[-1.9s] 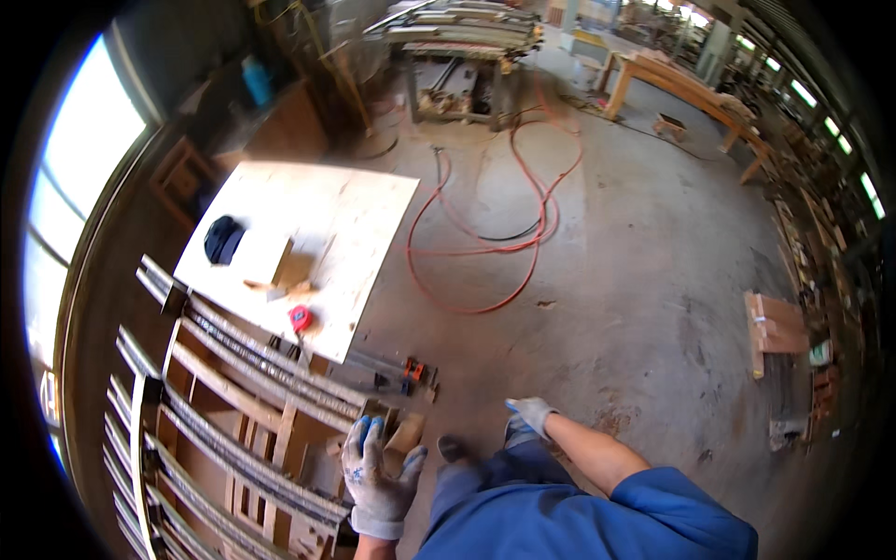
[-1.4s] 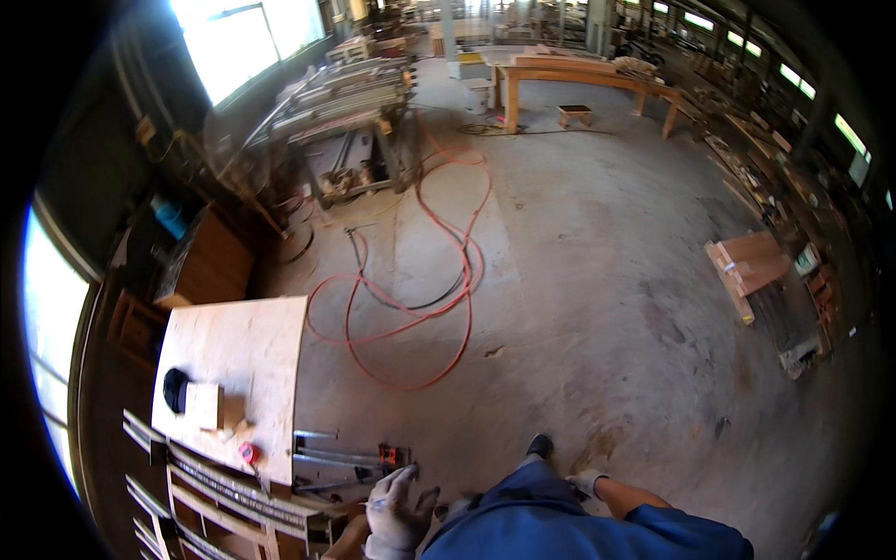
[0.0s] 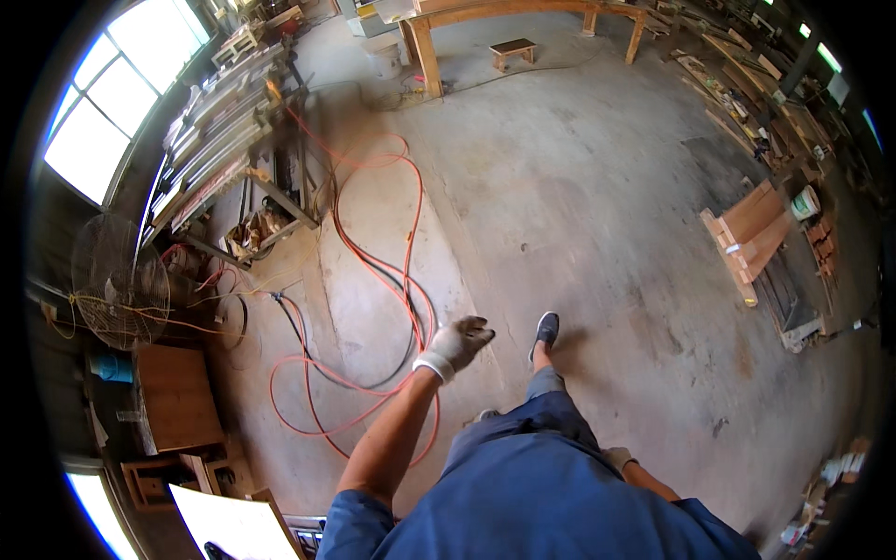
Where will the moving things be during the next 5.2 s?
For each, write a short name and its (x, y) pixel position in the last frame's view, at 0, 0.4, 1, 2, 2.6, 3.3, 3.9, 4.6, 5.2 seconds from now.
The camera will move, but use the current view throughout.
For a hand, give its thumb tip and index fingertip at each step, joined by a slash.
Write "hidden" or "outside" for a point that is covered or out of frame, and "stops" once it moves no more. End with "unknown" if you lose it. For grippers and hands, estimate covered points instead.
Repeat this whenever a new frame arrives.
long thick wooden beam: outside outside outside outside outside outside outside outside (512, 9)
left hand: (491, 334)/(482, 324) (525, 256)/(517, 248) (526, 150)/(523, 151) (517, 55)/(513, 52) (506, 48)/(504, 48) (493, 19)/(495, 25) (489, 3)/(484, 4) (484, 3)/outside (475, 9)/(467, 3)
right hand: (603, 456)/(596, 453) (592, 280)/(597, 290) (497, 112)/(501, 106) (508, 22)/(510, 22) (479, 13)/(481, 13) (489, 8)/(494, 13) outside/(507, 4) outside/(523, 0) outside/(558, 1)

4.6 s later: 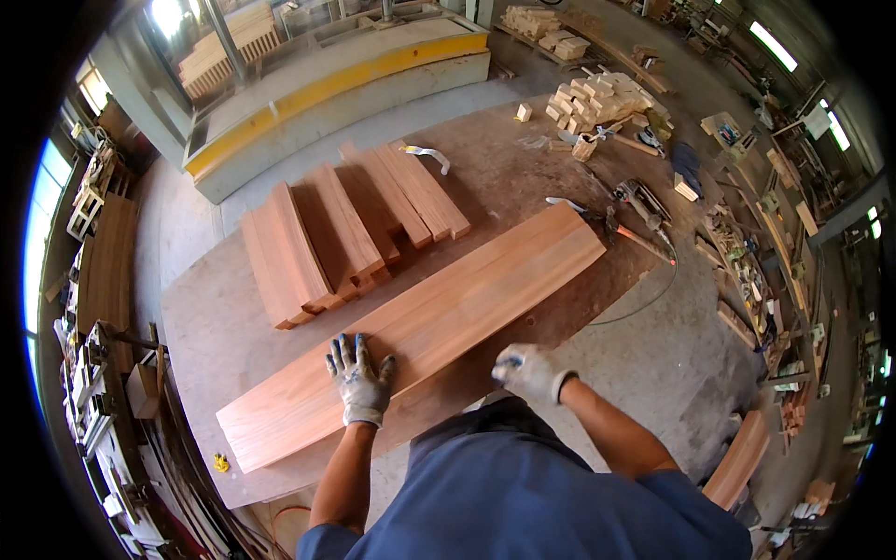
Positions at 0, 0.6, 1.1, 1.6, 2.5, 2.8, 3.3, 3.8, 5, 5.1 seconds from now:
long thick wooden beam: (424, 329) (460, 306) (424, 333) (406, 350) (396, 332) stops
left hand: (388, 361)/(359, 337) (368, 375)/(341, 347) (384, 368)/(355, 343) (369, 378)/(340, 355) (374, 365)/(343, 345) (376, 365)/(344, 344) (369, 368)/(339, 348) (367, 369)/(339, 349) (474, 362)/(446, 328) (475, 363)/(449, 327)
right hand: (498, 371)/(505, 365) (550, 227)/(571, 223) (563, 230)/(564, 218) (559, 239)/(562, 228) (478, 344)/(484, 300) (475, 361)/(476, 312) (467, 361)/(469, 314) (475, 384)/(484, 343) (564, 489)/(563, 493) (568, 484)/(563, 488)

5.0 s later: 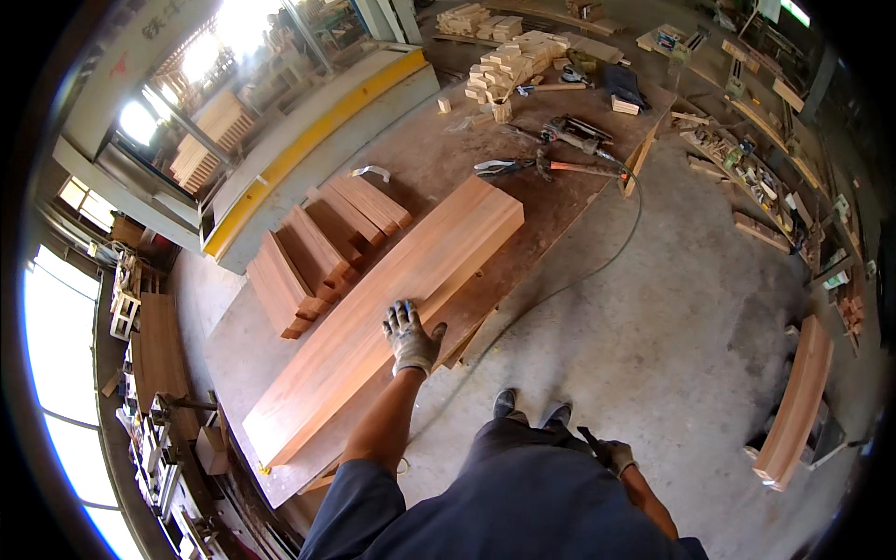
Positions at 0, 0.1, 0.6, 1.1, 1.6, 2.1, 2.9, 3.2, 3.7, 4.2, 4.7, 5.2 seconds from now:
right hand: (596, 447)/(597, 452) (596, 440)/(593, 446) (593, 448)/(595, 447) (592, 429)/(590, 433) (578, 449)/(579, 454) (573, 489)/(569, 499) (597, 525)/(588, 529) (591, 524)/(578, 528) (649, 512)/(636, 514) (648, 529)/(635, 533) (712, 547)/(705, 548) (702, 547)/(692, 550)

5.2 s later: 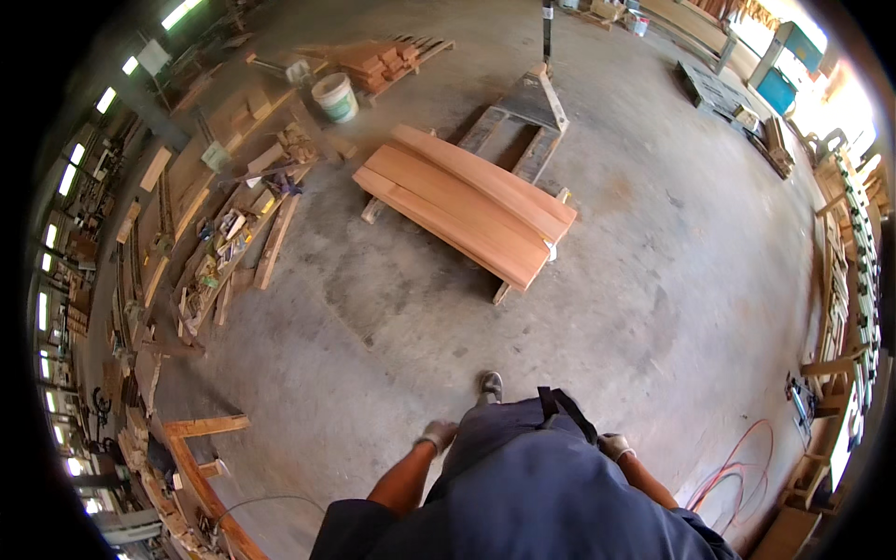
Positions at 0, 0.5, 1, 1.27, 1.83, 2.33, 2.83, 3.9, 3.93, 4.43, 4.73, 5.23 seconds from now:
left hand: (459, 429)/(456, 429) (466, 366)/(465, 363) (547, 310)/(541, 323) (568, 301)/(556, 312) (597, 147)/(590, 154) (598, 191)/(592, 200) (601, 129)/(597, 135) (590, 87)/(591, 95) (591, 87)/(591, 93) (532, 62)/(530, 65) (494, 31)/(492, 37) (516, 64)/(522, 71)
right hand: (592, 435)/(593, 442) (621, 394)/(616, 399) (682, 278)/(678, 287) (680, 255)/(677, 264) (695, 244)/(694, 254) (687, 161)/(689, 166) (651, 95)/(654, 101) (579, 38)/(583, 42) (575, 35)/(578, 39) (559, 33)/(562, 36) (540, 21)/(542, 24) (491, 24)/(496, 26)

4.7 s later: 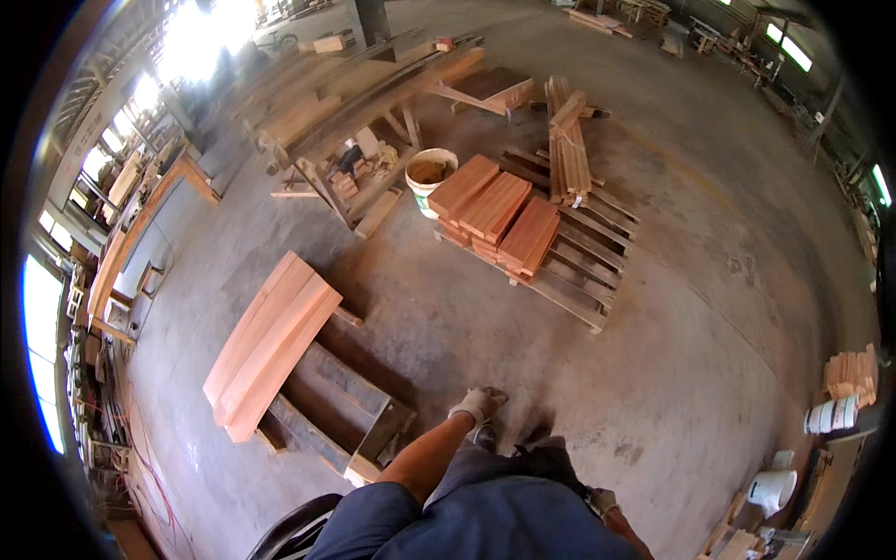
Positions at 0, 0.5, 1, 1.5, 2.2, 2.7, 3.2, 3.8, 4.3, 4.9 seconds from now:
short reddish wooden block: (463, 185) (463, 185) (463, 185) (463, 185) (463, 185) (467, 183) (466, 187) (513, 283) (501, 344) outside
left hand: (501, 402)/(500, 397) (442, 436)/(436, 445) (465, 372)/(463, 375) (464, 285)/(466, 290) (437, 239)/(439, 250) (454, 228)/(430, 205) (471, 239)/(444, 213) (536, 309)/(512, 319) (542, 383)/(493, 395) outside
right hand: (584, 491)/(583, 494) (602, 389)/(601, 399) (600, 361)/(601, 373) (572, 374)/(583, 375) (573, 352)/(578, 354) (567, 370)/(579, 369) (566, 367)/(576, 371) (521, 262)/(511, 285) (520, 344)/(506, 346) outside

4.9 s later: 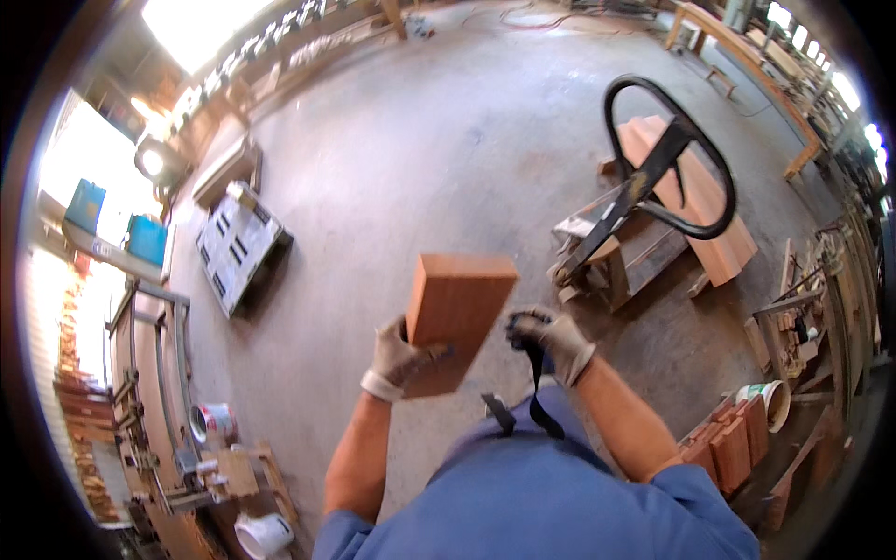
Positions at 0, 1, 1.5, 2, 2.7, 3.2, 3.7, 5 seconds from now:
short reddish wooden block: (451, 322) (407, 180) (398, 152) (450, 117) (518, 41) (558, 26) (587, 47) (655, 31)
left hand: (447, 345)/(433, 321) (417, 328)/(397, 336) (398, 155)/(392, 156) (448, 126)/(435, 131) (519, 47)/(510, 47) (559, 34)/(548, 32) (581, 50)/(572, 51) (647, 32)/(641, 31)
right hand: (526, 318)/(514, 317) (536, 182)/(529, 193) (558, 197)/(553, 204) (593, 133)/(592, 137) (609, 106)/(607, 108) (642, 82)/(639, 84) (674, 75)/(671, 76) (712, 70)/(709, 71)

